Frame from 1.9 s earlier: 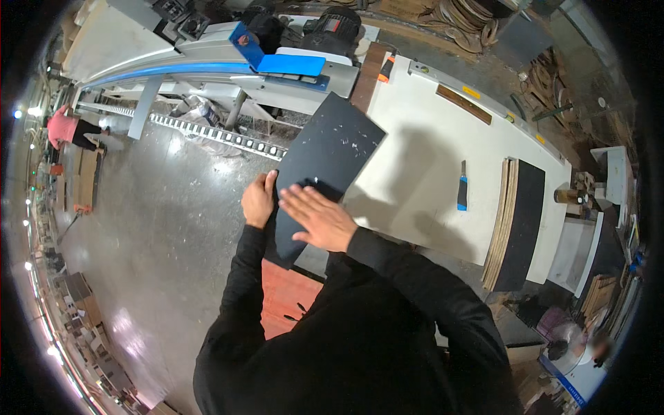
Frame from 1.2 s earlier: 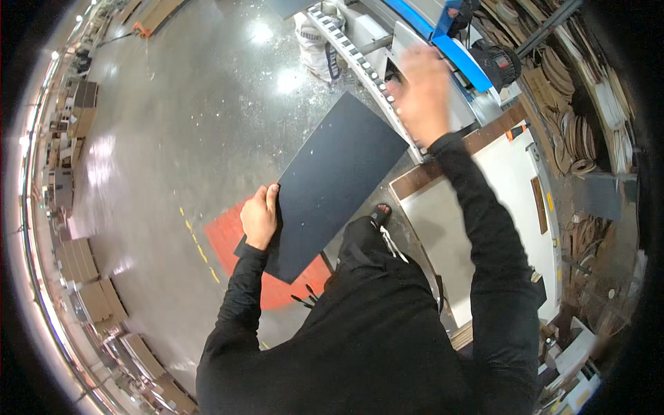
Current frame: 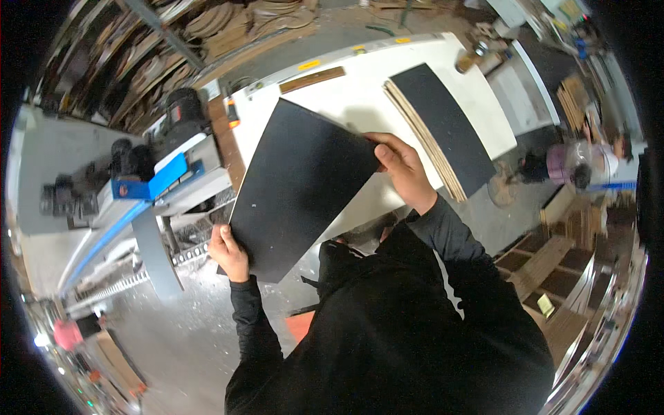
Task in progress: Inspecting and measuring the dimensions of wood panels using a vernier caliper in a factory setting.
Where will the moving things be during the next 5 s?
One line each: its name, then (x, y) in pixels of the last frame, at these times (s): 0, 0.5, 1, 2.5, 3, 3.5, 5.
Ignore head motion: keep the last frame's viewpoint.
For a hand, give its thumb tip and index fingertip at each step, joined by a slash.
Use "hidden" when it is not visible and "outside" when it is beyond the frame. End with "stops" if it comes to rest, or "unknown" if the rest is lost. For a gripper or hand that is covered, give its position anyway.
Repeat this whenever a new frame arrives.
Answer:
black wood panel: (299, 185) (408, 125) (435, 140) (448, 168) (445, 176) (468, 102) hidden
stack of black wood panels: (440, 130) (440, 130) (440, 130) (446, 168) (443, 175) (461, 128) (438, 153)
left hand: (222, 224)/(229, 232) (386, 130)/(384, 143) (417, 125)/(394, 106) (404, 123)/(382, 132) (396, 140)/(382, 128) (370, 73)/(383, 74) (323, 116)/(336, 124)
right hand: (378, 148)/(364, 140) (445, 178)/(448, 170) (481, 195)/(491, 198) (492, 205)/(478, 207) (488, 213)/(476, 211) (498, 192)/(503, 178) (487, 145)/(477, 136)

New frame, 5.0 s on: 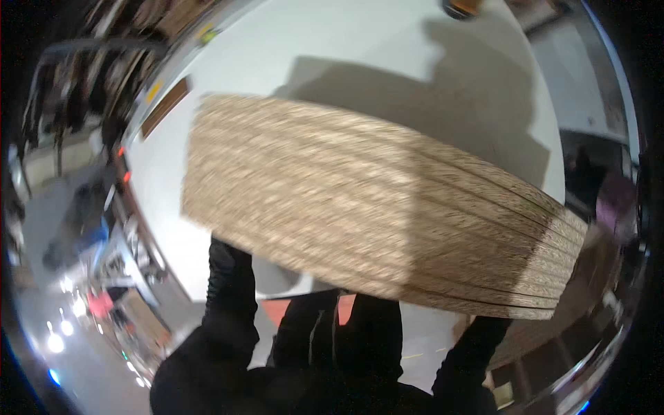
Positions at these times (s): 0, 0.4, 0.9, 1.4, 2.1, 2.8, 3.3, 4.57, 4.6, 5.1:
black wood panel: hidden (355, 323) (305, 353) (271, 383) (275, 381) (301, 350) (306, 343) stops
stack of black wood panels: (379, 207) (362, 307) (298, 346) (268, 380) (274, 380) (300, 349) (305, 342) stops
left hand: (184, 160)/(206, 164) (239, 279)/(263, 275) (251, 361)/(263, 353) (290, 404)/(286, 397) (306, 409)/(305, 400) (307, 370)/(308, 364) (311, 362)/(312, 356) (315, 361)/(317, 355) (315, 361)/(317, 355) (313, 357)/(314, 350)
right hand: (514, 169)/(498, 152) (420, 239)/(376, 238) (319, 321)/(309, 308) (208, 346)/(223, 348) (224, 353)/(237, 355) (271, 330)/(279, 329) (283, 324)/(289, 324) (278, 329)/(285, 326) (278, 329)/(285, 326) (273, 330)/(279, 323)

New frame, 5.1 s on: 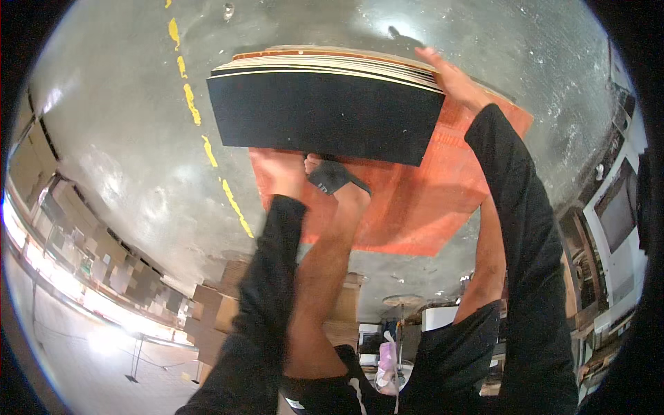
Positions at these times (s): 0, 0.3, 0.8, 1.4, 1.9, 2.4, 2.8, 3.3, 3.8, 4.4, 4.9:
black wood panel: (324, 114) (317, 109) (316, 106) (305, 100) (291, 99) (299, 114) (330, 104) (328, 105) (328, 105) hidden hidden
stack of black wood panels: (325, 108) (316, 104) (315, 101) (308, 99) (297, 95) (303, 111) (330, 102) (323, 99) (323, 99) hidden hidden
left hand: (264, 133)/(274, 114) (302, 138)/(325, 109) (292, 142)/(312, 111) (232, 131)/(249, 105) (232, 120)/(251, 97) (381, 140)/(394, 127) (392, 137)/(406, 124) (418, 209)/(408, 203) (511, 288)/(501, 262) (573, 342)/(582, 320) (614, 313)/(621, 301)
right hand: (433, 50)/(422, 52) (396, 56)/(391, 61) (374, 57)/(383, 56) (223, 74)/(228, 53) (223, 47)/(254, 37) (410, 52)/(406, 62) (423, 53)/(419, 59) (475, 155)/(468, 150) (530, 278)/(529, 273) (566, 309)/(568, 303) (510, 331)/(512, 326)

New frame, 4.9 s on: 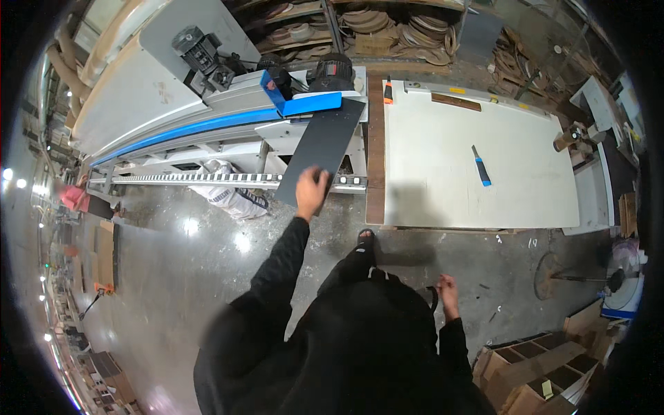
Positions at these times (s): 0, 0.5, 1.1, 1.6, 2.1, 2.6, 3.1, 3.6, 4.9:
black wood panel: (322, 148) (350, 162) (421, 166) (452, 174) (411, 194) (437, 168) (462, 165) (449, 116) (543, 160)
left hand: (326, 173)/(317, 168) (329, 150)/(312, 165) (359, 189)/(350, 198) (380, 205)/(359, 217) (367, 209)/(349, 218) (393, 191)/(385, 205) (412, 166)/(401, 185) (423, 128)/(422, 141) (437, 246)/(426, 241)
right hand: (441, 278)/(440, 275) (464, 222)/(466, 216) (470, 152)/(465, 136) (505, 159)/(503, 147) (530, 215)/(532, 216) (461, 198)/(507, 168) (461, 154)/(464, 108) (481, 175)/(471, 165) (528, 182)/(540, 173)

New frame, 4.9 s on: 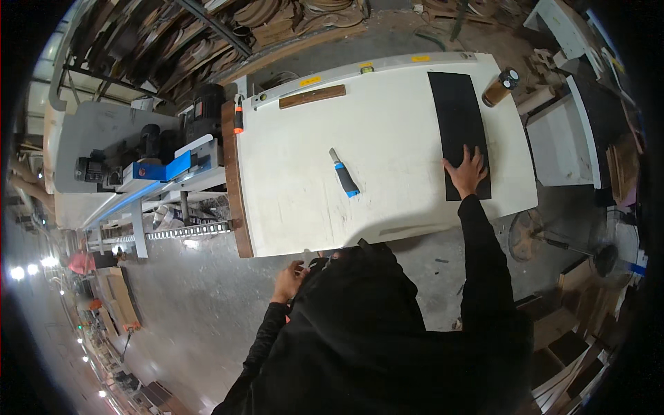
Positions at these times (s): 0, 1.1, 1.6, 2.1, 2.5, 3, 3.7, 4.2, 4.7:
black wood panel: (139, 228) (139, 228) (139, 228) (176, 217) (177, 221) (158, 271) (148, 294) (119, 284) (119, 289)
left hand: (308, 269)/(302, 262) (301, 271)/(296, 268) (279, 260)/(277, 258) (183, 211)/(179, 216) (195, 207)/(202, 219) (188, 272)/(200, 283) (189, 301)/(199, 305) (183, 286)/(196, 297) (199, 279)/(213, 283)
right hand: (446, 162)/(467, 145) (449, 159)/(465, 139) (444, 170)/(458, 164) (334, 222)/(335, 207) (255, 249)/(250, 234) (204, 279)/(190, 261) (174, 251)/(157, 237) (149, 255)/(154, 250) (141, 253)/(147, 244)

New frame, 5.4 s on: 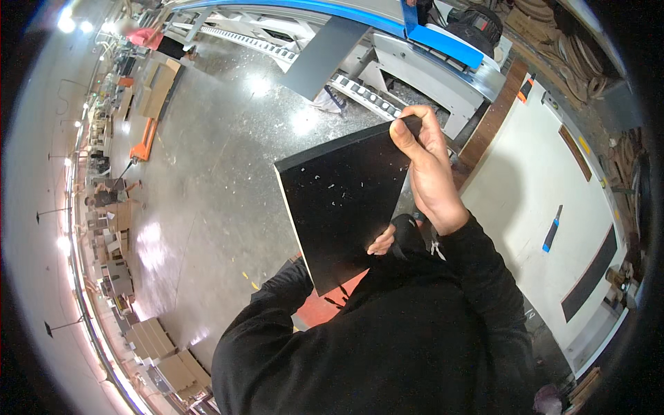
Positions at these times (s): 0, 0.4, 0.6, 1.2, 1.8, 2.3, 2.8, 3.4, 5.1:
black wood panel: (342, 202) (342, 206) (351, 210) (464, 219) (502, 221) (513, 225) (525, 218) (566, 214) (566, 214)
black wood panel: (324, 57) (324, 57) (324, 57) (324, 57) (324, 57) (324, 57) (441, 102) hidden (541, 311)
blue and black utility knife: (552, 231) (552, 231) (552, 231) (552, 231) (564, 240) (565, 268) stops
left hand: (358, 200)/(375, 219) (364, 215)/(380, 232) (369, 216)/(383, 231) (401, 189)/(402, 200) (494, 199)/(484, 209) (503, 206)/(493, 202) (417, 81)/(402, 92) (479, 191)/(460, 173) (421, 245)/(398, 237)
right hand: (393, 122)/(400, 118) (423, 115)/(410, 128) (457, 124)/(438, 138) (575, 224)/(563, 162) (555, 245)/(563, 238) (511, 249)/(526, 236) (491, 239)/(508, 230) (572, 214)/(574, 207) (570, 292)/(587, 282)

